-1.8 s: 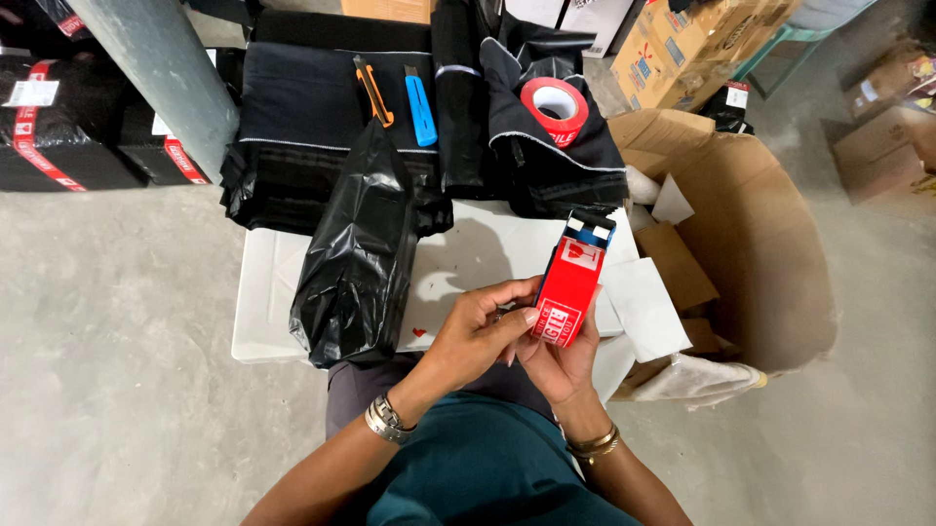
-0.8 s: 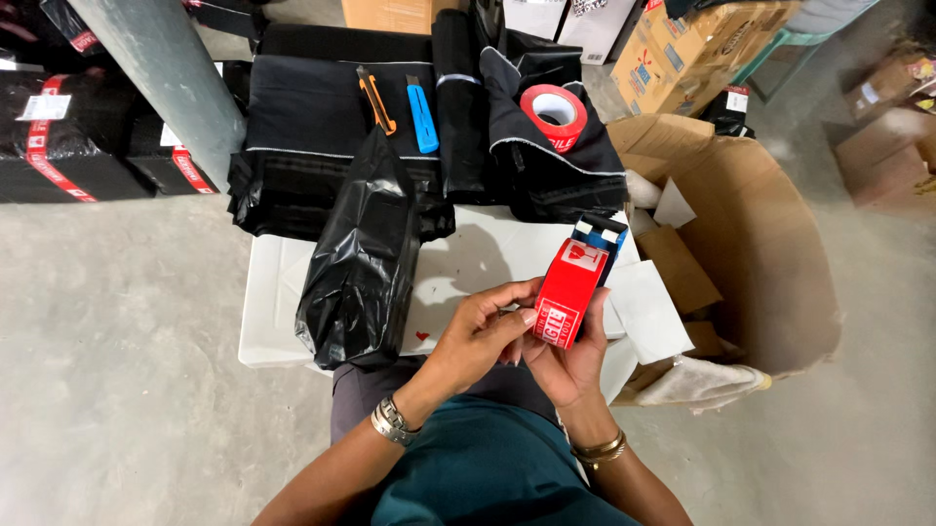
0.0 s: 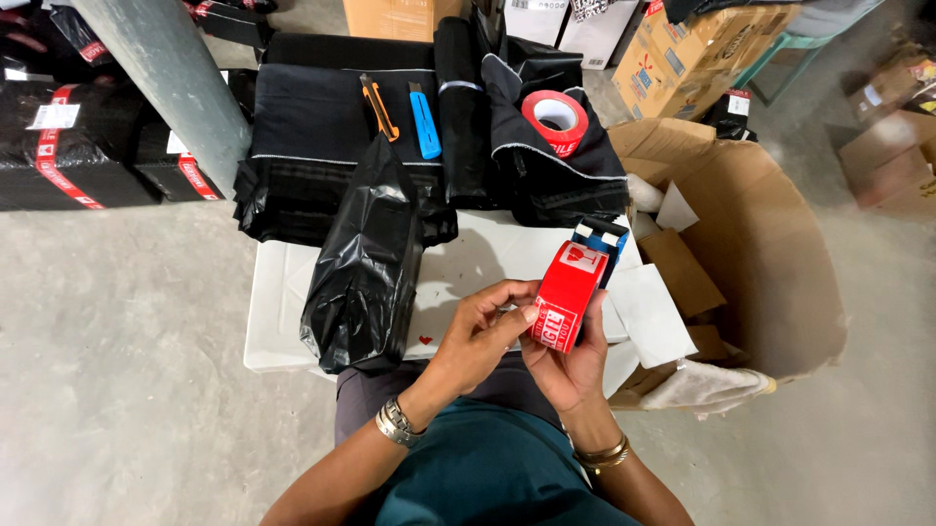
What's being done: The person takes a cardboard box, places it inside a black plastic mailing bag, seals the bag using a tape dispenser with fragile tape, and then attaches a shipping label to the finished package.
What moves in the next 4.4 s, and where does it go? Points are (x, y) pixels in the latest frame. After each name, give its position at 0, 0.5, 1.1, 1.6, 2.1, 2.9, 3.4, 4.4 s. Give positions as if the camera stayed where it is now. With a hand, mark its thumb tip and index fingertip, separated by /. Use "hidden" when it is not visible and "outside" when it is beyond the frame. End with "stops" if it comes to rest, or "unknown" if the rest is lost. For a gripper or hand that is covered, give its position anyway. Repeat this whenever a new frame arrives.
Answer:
blue tape dispenser with red fragile tape: (576, 286) (607, 281) (623, 285) (619, 289) (620, 282) (613, 280) (592, 314) (598, 350)
left hand: (533, 313)/(547, 291) (518, 308)/(530, 289) (532, 314)/(535, 310) (525, 315)/(524, 313) (532, 316)/(530, 323) (502, 303)/(488, 301) (472, 306)/(443, 308) (440, 318)/(395, 308)
right hand: (605, 295)/(550, 286) (643, 294)/(591, 266) (655, 313)/(613, 286) (648, 322)/(609, 292) (652, 305)/(617, 267) (635, 308)/(622, 272) (617, 322)/(596, 278) (626, 364)/(596, 317)

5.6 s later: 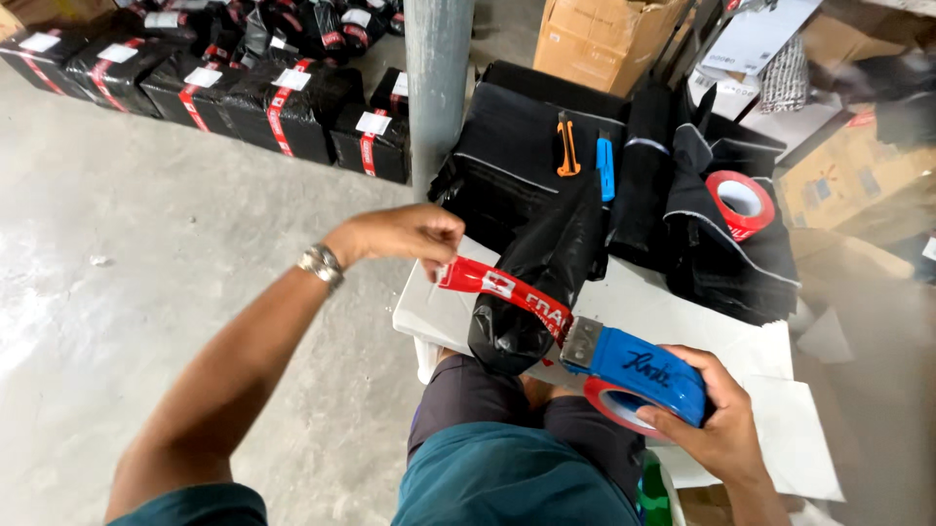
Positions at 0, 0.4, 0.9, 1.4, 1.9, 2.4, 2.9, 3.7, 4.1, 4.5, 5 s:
blue tape dispenser with red fragile tape: (632, 377) (614, 368) (647, 370) (638, 373) (607, 371) (633, 377) (669, 316) (795, 295) (725, 321) (738, 310) (787, 341)
black plastic-wrapped package: (538, 281) (538, 281) (538, 281) (538, 281) (538, 281) (506, 246) (585, 243) (669, 228) (641, 227) (637, 226) (717, 239)
left hand: (454, 261)/(440, 260) (475, 247)/(463, 245) (454, 202)/(448, 191) (460, 232)/(450, 222) (479, 298)/(460, 260) (460, 291)/(437, 249) (468, 277)/(534, 284) (586, 336)/(620, 298) (563, 335)/(565, 302) (516, 251)/(526, 204) (568, 292)/(557, 230)
right hand: (641, 411)/(663, 353) (630, 409)/(653, 354) (657, 409)/(687, 354) (636, 413)/(664, 358) (596, 415)/(634, 375) (639, 435)/(676, 378) (648, 388)/(671, 329) (746, 407)/(739, 332) (673, 383)/(646, 325) (707, 330)/(697, 301) (799, 366)/(835, 346)

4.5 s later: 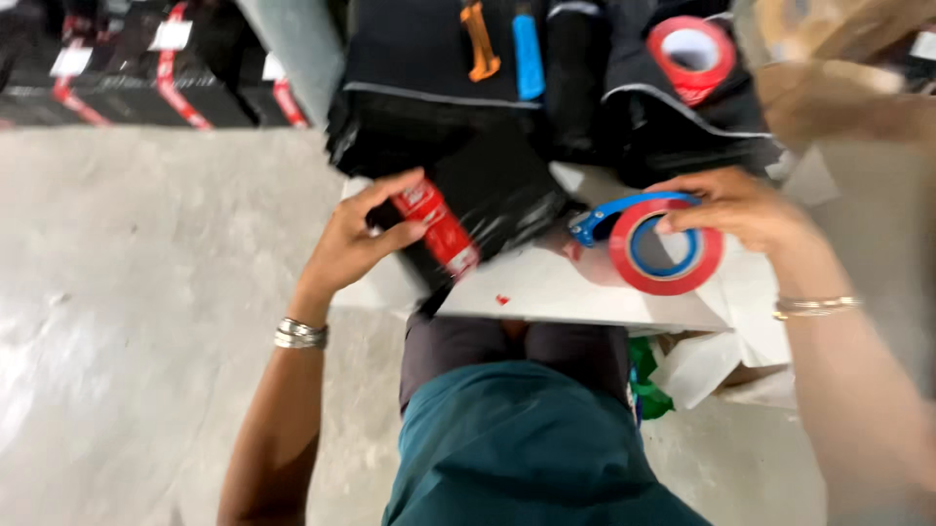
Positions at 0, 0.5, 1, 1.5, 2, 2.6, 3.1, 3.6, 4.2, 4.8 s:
blue tape dispenser with red fragile tape: (655, 241) (677, 257) stops
black plastic-wrapped package: (471, 212) (565, 205) (511, 305) stops
white printed shipping label: (760, 310) (760, 310) (745, 289) (711, 182) (589, 163) (577, 174) (542, 137) (548, 140) (552, 140) (602, 235)
left hand: (420, 226)/(413, 168) (492, 253)/(458, 186) (455, 241)/(442, 187) (504, 264)/(493, 210) (560, 212)/(554, 174) (567, 196)/(564, 182) (531, 167)/(543, 152) (537, 167)/(546, 155) (541, 167)/(550, 159) (602, 250)/(595, 225)
right hand: (662, 230)/(647, 198) (768, 236)/(805, 200) (772, 293)/(763, 306) (739, 212)/(739, 225) (685, 183)/(683, 151) (603, 218)/(598, 204) (605, 232)/(599, 228) (606, 240)/(604, 242) (613, 239)/(605, 234) (610, 244)/(610, 242)

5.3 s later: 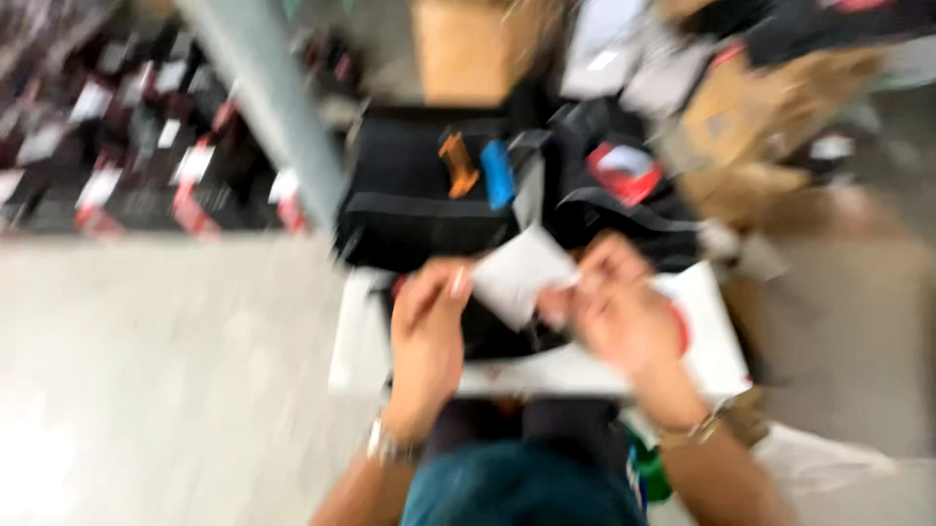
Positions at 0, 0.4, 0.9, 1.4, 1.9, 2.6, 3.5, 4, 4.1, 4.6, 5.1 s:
black plastic-wrapped package: (490, 329) (490, 329) (490, 329) (490, 329) (490, 329) (447, 351) hidden hidden hidden hidden hidden
white printed shipping label: (519, 278) (453, 292) (441, 323) (452, 307) (462, 313) (463, 341) hidden hidden hidden hidden hidden
white label backing paper: hidden (474, 241) (578, 260) (537, 231) (492, 198) (492, 198) (449, 382) (745, 308) (808, 330) hidden hidden
left hand: (464, 278)/(475, 275) (393, 341)/(394, 342) (402, 378)/(405, 374) (502, 333)/(516, 289) (454, 315)/(435, 251) (409, 339)/(370, 306) (425, 406)/(405, 356) (547, 338)/(559, 321) (546, 327)/(559, 314) (446, 299)/(450, 291) (440, 311)/(441, 303)
right hand: (582, 276)/(587, 271) (533, 277)/(515, 262) (624, 266)/(622, 259) (736, 243)/(744, 229) (457, 297)/(459, 248) (499, 316)/(512, 264) (479, 373)/(468, 372) (809, 320)/(805, 312) (879, 342)/(868, 334) (718, 314)/(728, 318) (661, 255)/(676, 259)

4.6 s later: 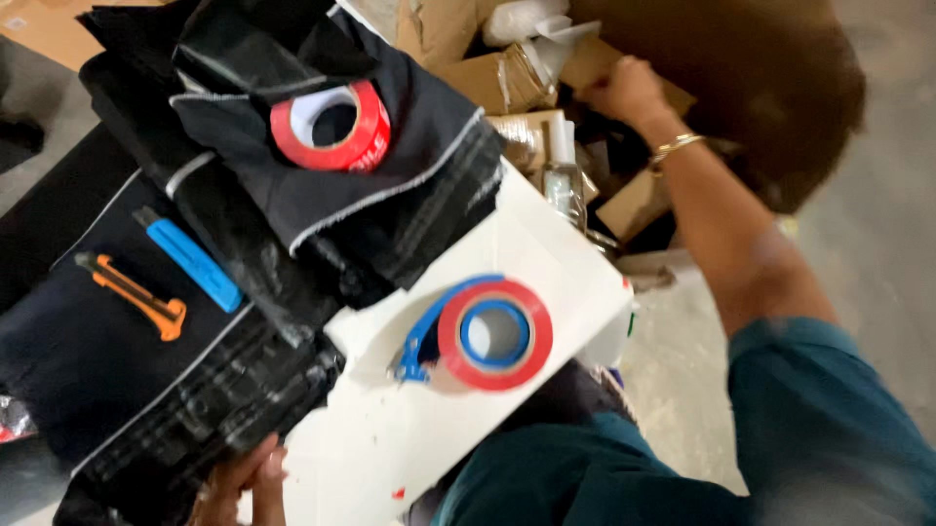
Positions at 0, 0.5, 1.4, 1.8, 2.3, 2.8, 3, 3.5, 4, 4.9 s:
small open cardboard box with bubble-wrapped item: hidden hidden (346, 424) (266, 520) (278, 498) (293, 497) (293, 495) (290, 503) (292, 505) (287, 489)
blue utility knife: (192, 262) (192, 262) (192, 262) (192, 262) (192, 262) (192, 262) (192, 262) (134, 245) outside (408, 368)
white label sheet with clear plastic: hidden hidden (297, 405) outside (296, 520) (314, 522) (314, 521) outside outside outside
left hand: (279, 443)/(274, 432) (297, 431)/(290, 421) outside/(258, 440) outside (332, 518)/(222, 514) (332, 514)/(195, 499) (338, 505)/(194, 502) (337, 508)/(194, 513) (337, 522)/(215, 501) (344, 505)/(213, 506)
right hand: (584, 94)/(598, 85) (483, 74)/(503, 59) (464, 419)/(397, 428) (374, 505)/(328, 474) (410, 428)/(388, 411) (415, 331)/(397, 323) (283, 318)/(272, 294) (180, 262)/(181, 242) (338, 498)/(264, 509) (468, 324)/(431, 315)

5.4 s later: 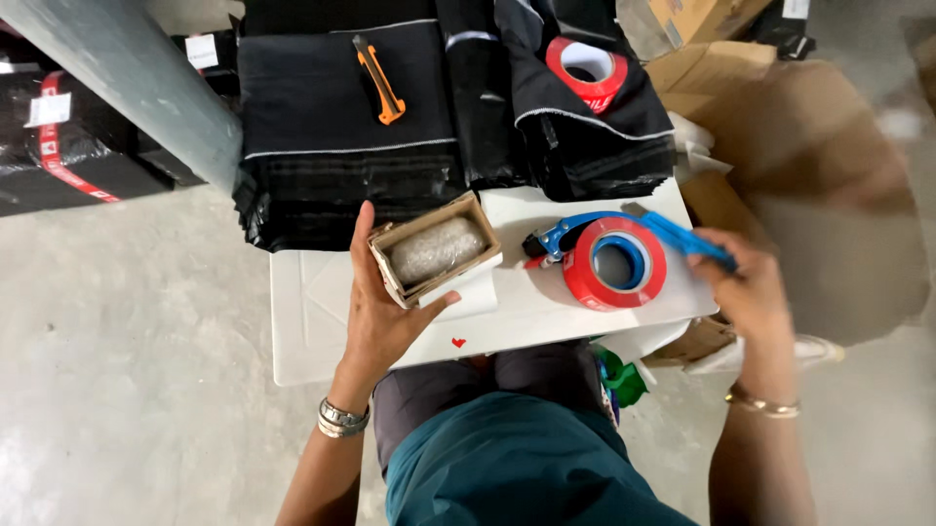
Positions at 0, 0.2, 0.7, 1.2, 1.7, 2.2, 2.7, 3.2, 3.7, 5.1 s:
small open cardboard box with bubble-wrapped item: (434, 251) (443, 248) (442, 246) (235, 192) (212, 264) (266, 246) (368, 224) (378, 227) stops
blue utility knife: (680, 238) (673, 242) (662, 266) stops
white label sheet with clear plastic: (468, 289) (474, 283) (476, 292) (637, 478) (488, 300) (483, 290) (472, 291) stops
empty black plastic mailing bag: hidden hidden hidden hidden hidden hidden (586, 159) (580, 149) (583, 134) (418, 395)
left hand: (459, 298)/(370, 203) (467, 303)/(349, 201) (465, 315)/(342, 202) (187, 237)/(178, 207) (216, 297)/(153, 258) (285, 301)/(209, 244) (375, 273)/(318, 195) (380, 282)/(288, 202) (374, 304)/(361, 281) (314, 367)/(330, 356)
right hand: (693, 257)/(698, 233) (692, 269)/(693, 242) (491, 297)/(488, 240) (569, 397)/(570, 378) (511, 324)/(537, 253) (412, 354)/(409, 267) (610, 164)/(606, 150) (601, 143)/(602, 135) (615, 94)/(617, 94) (506, 355)/(510, 342)

